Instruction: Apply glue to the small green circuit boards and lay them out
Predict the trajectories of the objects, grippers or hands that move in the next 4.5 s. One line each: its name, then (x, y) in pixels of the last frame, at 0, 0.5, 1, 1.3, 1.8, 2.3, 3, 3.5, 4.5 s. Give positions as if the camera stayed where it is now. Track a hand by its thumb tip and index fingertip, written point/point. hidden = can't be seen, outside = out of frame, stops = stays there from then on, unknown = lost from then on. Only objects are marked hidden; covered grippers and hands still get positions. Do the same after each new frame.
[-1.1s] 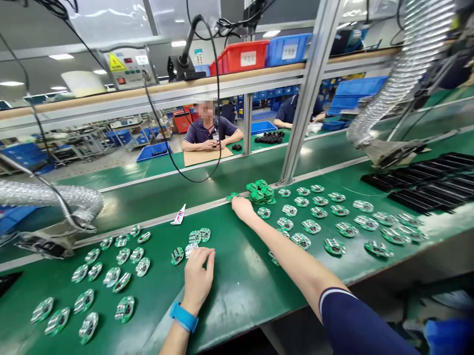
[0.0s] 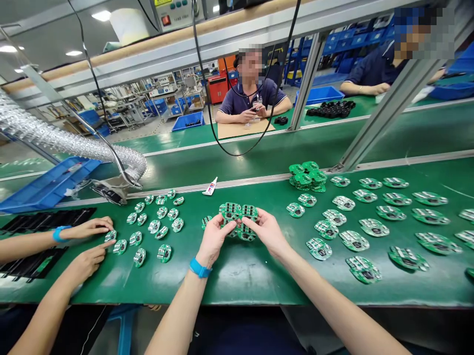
green circuit board panel: (239, 219) (241, 221) (239, 219) (237, 217) (239, 242) (232, 241) (229, 239) hidden hidden
left hand: (239, 221)/(237, 216) (232, 215)/(231, 209) (239, 215)/(237, 211) (239, 215)/(235, 215) (241, 229)/(238, 231) (222, 218)/(227, 232) (207, 215)/(215, 226) (209, 218)/(208, 219) (220, 210)/(214, 203)
right hand: (240, 218)/(242, 213) (241, 220)/(242, 215) (241, 215)/(239, 214) (238, 213)/(236, 216) (235, 221)/(235, 221) (228, 220)/(243, 235) (226, 214)/(236, 233) (228, 218)/(234, 214) (279, 167)/(306, 152)

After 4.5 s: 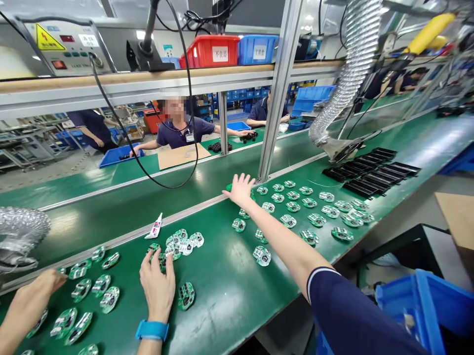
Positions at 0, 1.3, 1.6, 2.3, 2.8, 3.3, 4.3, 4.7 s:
green circuit board panel: (237, 188) (185, 282) (186, 283) (190, 277) (181, 284) (185, 285) hidden hidden
green circuit board panel: hidden hidden hidden hidden hidden hidden (243, 196) (234, 188)
left hand: (169, 256)/(161, 249) (181, 278)/(183, 274) (182, 274)/(183, 271) (191, 300)/(195, 277) (162, 266)/(169, 284) (167, 271)/(178, 285) (194, 271)/(181, 252) (187, 264)/(178, 251)
right hand: (219, 192)/(235, 176) (180, 277)/(184, 276) (181, 271)/(186, 274) (181, 261)/(184, 267) (183, 259)/(191, 275) (184, 258)/(192, 282) (219, 195)/(229, 182) (230, 195)/(240, 179)

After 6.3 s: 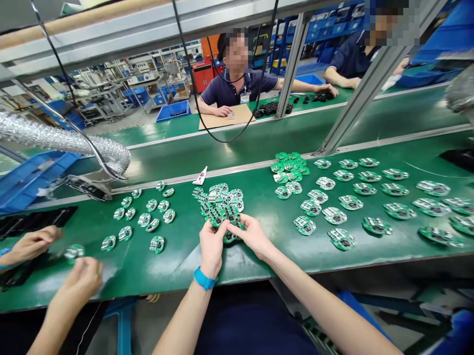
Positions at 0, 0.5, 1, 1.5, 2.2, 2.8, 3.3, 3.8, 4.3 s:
green circuit board panel: (222, 214) (228, 223) (225, 215) (227, 237) hidden hidden hidden hidden hidden
green circuit board panel: hidden hidden hidden hidden hidden hidden hidden (290, 161) (283, 153)
left hand: (229, 220)/(224, 220) (222, 228)/(220, 235) (210, 221)/(201, 219) (218, 241)/(217, 240) (218, 225)/(215, 206) (211, 194)/(203, 187) (221, 195)/(212, 186) (204, 201)/(204, 199) (203, 202)/(203, 201)
right hand: (226, 225)/(225, 221) (227, 231)/(227, 230) (225, 220)/(227, 228) (227, 236)/(221, 238) (217, 244)/(218, 218) (220, 217)/(226, 192) (227, 201)/(231, 181) (269, 173)/(282, 157) (274, 156)/(288, 137)

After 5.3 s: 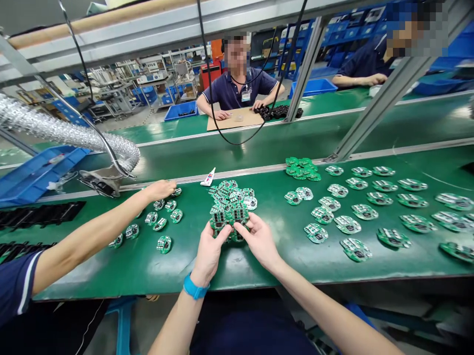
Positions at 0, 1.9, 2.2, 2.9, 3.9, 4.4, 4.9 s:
green circuit board panel: (229, 217) hidden (234, 238) (239, 245) (237, 235) hidden hidden

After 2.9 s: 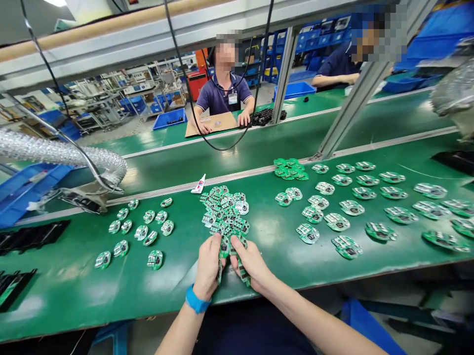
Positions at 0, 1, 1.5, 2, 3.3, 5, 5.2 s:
white glue tube: (199, 184) (196, 187) (203, 191) (199, 186) (163, 327) (185, 294) (159, 282)
green circuit board panel: (232, 254) (230, 243) hidden hidden hidden hidden hidden
left hand: (219, 232)/(224, 249) (194, 184)/(194, 198) (199, 190)/(198, 198) (191, 187)/(193, 192) (163, 314)/(179, 306) (183, 283)/(186, 280) (151, 273)/(162, 265)
right hand: (231, 234)/(233, 265) (223, 243)/(227, 241) unknown

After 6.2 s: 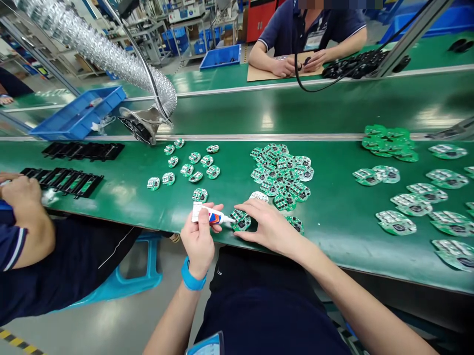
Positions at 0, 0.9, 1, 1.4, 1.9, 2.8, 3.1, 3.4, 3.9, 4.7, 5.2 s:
white glue tube: (212, 215) (219, 223) (220, 225) (218, 221) (216, 219) (216, 217) (219, 221) (224, 225) (207, 236) (104, 261) (147, 236)
small round green circuit board: (240, 219) (241, 221) (241, 222) (240, 223) (239, 223) (238, 227) (238, 227) (240, 230) (237, 225) (156, 205) (165, 208)
left hand: (204, 208)/(212, 207) (215, 219)/(218, 212) (216, 220)/(219, 213) (214, 219)/(218, 212) (212, 216)/(216, 209) (212, 213)/(216, 206) (215, 219)/(219, 211) (222, 223)/(225, 214) (198, 231)/(205, 221) (90, 260)/(110, 254) (135, 229)/(149, 228)
right hand: (236, 233)/(233, 210) (238, 234)/(230, 205) (238, 234)/(230, 205) (239, 235)/(228, 202) (239, 236)/(229, 203) (236, 240)/(232, 195) (237, 240)/(235, 194) (237, 240)/(237, 194) (237, 235)/(238, 190) (161, 216)/(151, 190) (263, 210)/(249, 185)

